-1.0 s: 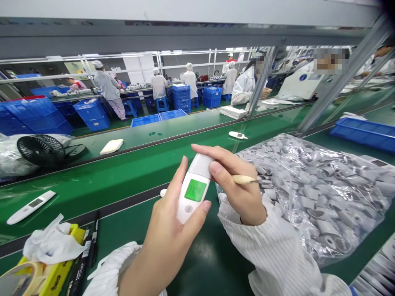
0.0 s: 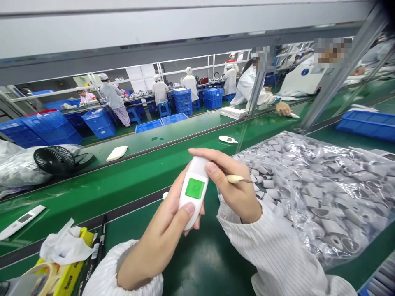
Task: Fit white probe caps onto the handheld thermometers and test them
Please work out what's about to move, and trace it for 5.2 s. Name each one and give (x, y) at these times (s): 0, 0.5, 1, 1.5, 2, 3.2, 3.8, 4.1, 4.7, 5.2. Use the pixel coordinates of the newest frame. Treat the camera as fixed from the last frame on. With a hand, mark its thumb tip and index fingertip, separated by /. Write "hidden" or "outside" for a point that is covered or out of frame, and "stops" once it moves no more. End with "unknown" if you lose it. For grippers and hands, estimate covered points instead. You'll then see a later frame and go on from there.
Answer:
white handheld thermometer: (193, 193) (193, 193) (189, 190) (189, 189) (167, 179) (177, 188) (176, 187) (175, 186) (177, 186) (180, 186)
white probe cap: (199, 165) (197, 167) (194, 168) (193, 167) (166, 154) (183, 162) (180, 161) (178, 160) (181, 161) (183, 161)
small pry tool with cream handle: (237, 178) (234, 179) (230, 179) (228, 178) (198, 170) (213, 177) (204, 167) (192, 223) (200, 189) (192, 179)
silver coin battery: hidden hidden hidden hidden (166, 173) (190, 177) (185, 180) (177, 184) (177, 188) (179, 187)
left hand: (192, 196)/(195, 169) (200, 198)/(200, 191) (200, 194)/(188, 200) (198, 195)/(186, 201) (166, 169)/(174, 169) (179, 191)/(190, 173) (180, 190)/(186, 167) (181, 191)/(176, 159) (185, 192)/(180, 162) (186, 193)/(182, 160)
right hand: (204, 161)/(186, 154) (202, 164)/(186, 156) (199, 165)/(183, 158) (197, 165)/(182, 157) (193, 171)/(200, 183) (194, 174)/(184, 176) (185, 175)/(194, 187) (183, 191)/(177, 193) (168, 194)/(188, 186) (170, 196)/(181, 172)

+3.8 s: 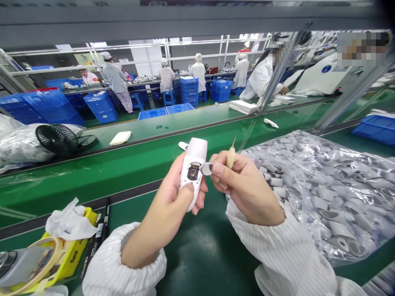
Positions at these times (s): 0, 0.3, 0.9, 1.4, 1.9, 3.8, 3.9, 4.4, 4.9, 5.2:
white handheld thermometer: (193, 176) (191, 174) (195, 174) (198, 175) (191, 178) hidden (89, 178) stops
white handheld thermometer: (183, 146) (183, 146) (183, 146) (183, 146) (183, 146) (160, 150) (173, 146) (206, 175) (212, 184) (212, 183)
white probe cap: hidden hidden hidden hidden hidden (358, 171) (354, 154) (263, 147) (231, 157) (230, 154)
small pry tool with cream handle: (231, 156) (214, 215) (224, 179) (216, 168) (240, 183) (391, 156) (384, 143) (305, 149) (271, 170) (271, 169)
silver coin battery: (207, 169) (197, 173) (198, 176) (200, 176) (193, 173) hidden hidden hidden hidden hidden
left hand: (195, 180)/(203, 156) (197, 181)/(192, 147) (203, 182)/(198, 149) (203, 183)/(200, 147) (196, 184)/(200, 151) (174, 150)/(171, 150) (181, 148)/(175, 148) (214, 176)/(212, 166) (227, 190)/(221, 176) (228, 190)/(220, 174)
right hand: (208, 163)/(216, 178) (203, 180)/(197, 182) (188, 182)/(209, 175) (193, 184)/(200, 160) (244, 180)/(236, 180) outside/(332, 162) outside/(322, 146) (296, 141)/(249, 140) (237, 154)/(222, 146) (239, 148)/(223, 140)

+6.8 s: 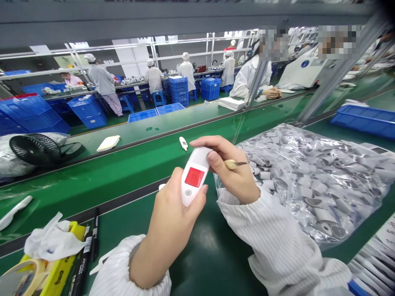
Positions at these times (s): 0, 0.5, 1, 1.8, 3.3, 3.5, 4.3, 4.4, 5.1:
white handheld thermometer: (194, 179) (176, 170) (175, 169) (182, 181) (180, 173) (184, 168) (84, 191) stops
white handheld thermometer: (183, 143) (183, 143) (183, 143) (183, 143) (183, 143) (183, 143) (115, 163) (113, 166) (122, 161)
white probe cap: (201, 157) (175, 143) (175, 145) (189, 154) (183, 149) (191, 150) hidden hidden hidden
small pry tool with cream handle: (233, 164) (217, 155) (197, 167) (224, 190) (225, 185) (227, 185) (229, 184) (229, 182) (233, 145)
silver coin battery: hidden (178, 163) (177, 168) (194, 169) (184, 169) hidden hidden hidden hidden
left hand: (203, 182)/(189, 193) (176, 161)/(183, 158) (176, 165)/(181, 154) (184, 183)/(191, 153) (185, 179)/(176, 144) (192, 176)/(185, 144) (126, 163)/(119, 161) (119, 163)/(112, 163) (110, 142)/(131, 142)
right hand: (204, 150)/(191, 147) (201, 156)/(201, 150) (190, 163)/(202, 175) (196, 167)/(189, 170) (226, 182)/(225, 183) (227, 181)/(227, 181) (221, 178)/(227, 178) (223, 177)/(225, 174) (221, 143)/(210, 149)

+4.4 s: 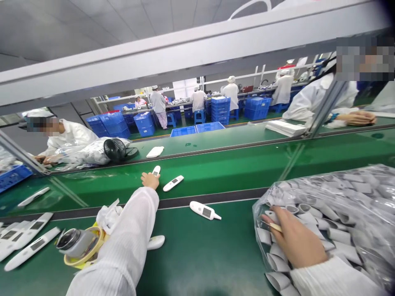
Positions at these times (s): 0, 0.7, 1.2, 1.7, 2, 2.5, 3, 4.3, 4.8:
white handheld thermometer: (156, 172) (181, 174) (217, 204) (224, 212) (223, 213) (225, 204) (221, 197) (209, 200) (213, 202)
white probe cap: hidden (258, 187) (252, 177) (243, 182) (234, 189) (237, 185) (232, 180) (217, 178) (218, 176)
small pry tool with cream handle: (273, 225) (284, 184) (297, 180) (281, 204) (271, 210) (269, 208) (264, 202) (234, 203) (267, 238)
silver coin battery: hidden hidden hidden hidden hidden hidden hidden (209, 196) (225, 201)
left hand: (161, 171)/(155, 169) (169, 159)/(181, 160) (223, 207)/(223, 180) (239, 222)/(219, 177) (239, 219)/(217, 176) (235, 211)/(219, 213) (226, 201)/(218, 197) (210, 186)/(217, 192) (216, 208)/(223, 182)
right hand: (265, 215)/(268, 213) (268, 178)/(253, 181) (257, 174)/(247, 165) (242, 183)/(232, 169) (237, 188)/(224, 173) (239, 184)/(228, 169) (236, 182)/(230, 162) (219, 195)/(217, 195) (229, 200)/(226, 201)

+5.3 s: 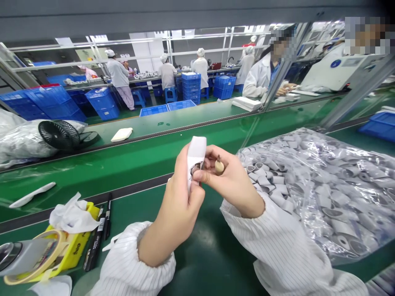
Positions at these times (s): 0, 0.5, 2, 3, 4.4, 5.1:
white handheld thermometer: (194, 169) (188, 165) outside stops
white handheld thermometer: hidden hidden (188, 185) (207, 181) (203, 178) (202, 176)
white probe cap: (197, 146) (189, 141) hidden hidden hidden hidden
white probe cap: hidden hidden (241, 169) (223, 148) (216, 154) (214, 153)
small pry tool with cream handle: (219, 166) (238, 168) (249, 176) (261, 156) (248, 165) (243, 164)
silver coin battery: (196, 171) (189, 163) hidden hidden hidden hidden
left hand: (197, 178)/(194, 143) (191, 174)/(188, 140) (188, 184)/(187, 182) (222, 187)/(201, 147) (217, 184)/(201, 190) (211, 180)/(198, 187)
right hand: (185, 172)/(197, 159) (235, 166)/(232, 170) (236, 171)/(239, 166) (226, 144)/(221, 136) (217, 150)/(208, 143) (214, 149)/(206, 142)

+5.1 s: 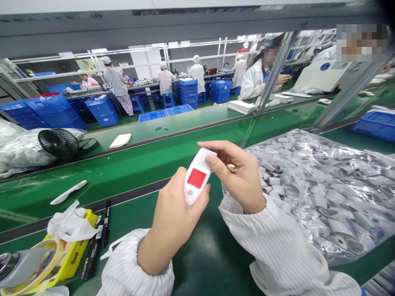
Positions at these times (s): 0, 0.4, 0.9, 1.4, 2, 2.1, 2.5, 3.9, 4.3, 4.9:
white handheld thermometer: (196, 180) (181, 169) (179, 171) (177, 178) (183, 178) (182, 177) (195, 171) hidden hidden (7, 223)
white probe cap: (205, 158) (180, 144) (178, 147) (185, 152) (188, 152) (186, 152) (199, 155) hidden hidden hidden
small pry tool with cream handle: (232, 168) (213, 168) (196, 168) (196, 178) (221, 188) (214, 195) (212, 169) (30, 228) (31, 228) (31, 193)
silver coin battery: hidden hidden (181, 171) (178, 174) (192, 171) (188, 173) hidden hidden hidden hidden
left hand: (204, 184)/(193, 191) (188, 165)/(181, 155) (179, 167)/(187, 155) (179, 163)/(188, 169) (187, 181)/(184, 146) (187, 181)/(182, 145) (201, 191)/(188, 143) unknown
right hand: (205, 155)/(197, 148) (216, 151)/(205, 147) (197, 166)/(200, 178) (188, 174)/(192, 185) (196, 171)/(194, 175) (193, 175)/(190, 180) (189, 179)/(190, 164) (20, 260)/(29, 238) (17, 263)/(33, 235) (13, 178)/(57, 189)

